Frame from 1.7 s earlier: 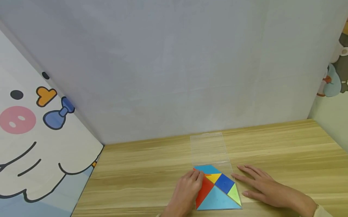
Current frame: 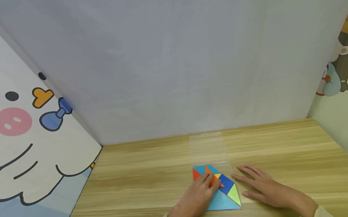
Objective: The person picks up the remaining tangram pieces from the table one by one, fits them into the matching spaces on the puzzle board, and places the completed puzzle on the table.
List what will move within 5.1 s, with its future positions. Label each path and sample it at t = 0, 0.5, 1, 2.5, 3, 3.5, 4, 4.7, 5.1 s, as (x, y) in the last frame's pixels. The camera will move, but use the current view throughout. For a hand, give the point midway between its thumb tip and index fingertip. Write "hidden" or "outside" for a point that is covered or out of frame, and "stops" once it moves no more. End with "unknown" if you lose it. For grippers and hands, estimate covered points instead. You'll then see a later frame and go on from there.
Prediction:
orange triangular tangram piece: (214, 178) (215, 171) (217, 172) (221, 171) (220, 170) (221, 169) (222, 167) stops
left hand: (213, 180) (217, 182) (218, 180) (218, 179) (219, 178) (220, 179) (223, 177) unknown

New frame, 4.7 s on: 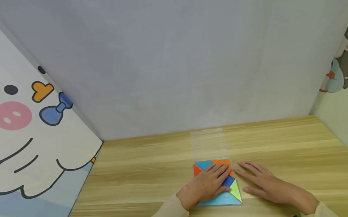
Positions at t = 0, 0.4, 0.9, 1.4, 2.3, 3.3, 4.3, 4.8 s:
right hand: (233, 175) (232, 175) (232, 175) (232, 175) (232, 175) (223, 165) (222, 165) (223, 171)

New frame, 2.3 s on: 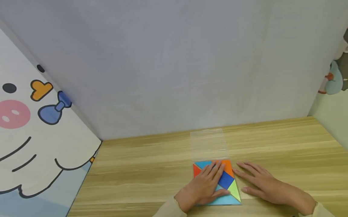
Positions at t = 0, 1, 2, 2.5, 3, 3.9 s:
right hand: (231, 175) (222, 165) (222, 166) (222, 171) (222, 164) (222, 164)

